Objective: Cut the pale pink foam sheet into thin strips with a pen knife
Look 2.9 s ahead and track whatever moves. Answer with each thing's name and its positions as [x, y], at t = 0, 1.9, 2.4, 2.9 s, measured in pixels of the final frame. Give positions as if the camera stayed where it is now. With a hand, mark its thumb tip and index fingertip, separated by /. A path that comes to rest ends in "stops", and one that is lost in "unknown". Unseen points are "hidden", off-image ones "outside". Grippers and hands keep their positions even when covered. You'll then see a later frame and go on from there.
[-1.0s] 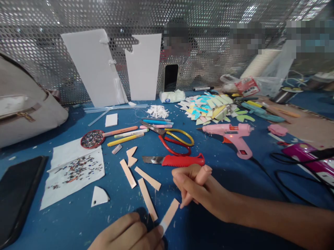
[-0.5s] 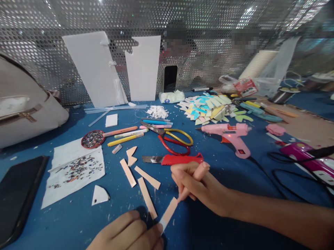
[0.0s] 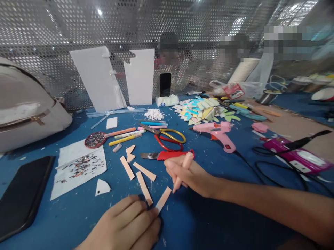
peach marker pen: [183, 172] [189, 177] [190, 182] [194, 176]
pale pink foam strip with white end: [163, 200] [166, 232] stops
right hand: [162, 159]/[179, 189] [170, 164]/[175, 184] [170, 172]/[174, 185] [179, 166]/[174, 179]

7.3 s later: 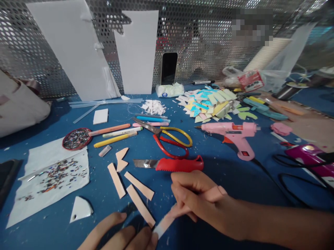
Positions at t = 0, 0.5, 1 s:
peach marker pen: [198, 201] [203, 206] [210, 203]
right hand: [166, 191]/[194, 203] [175, 188]/[196, 208] [189, 179]/[194, 207]

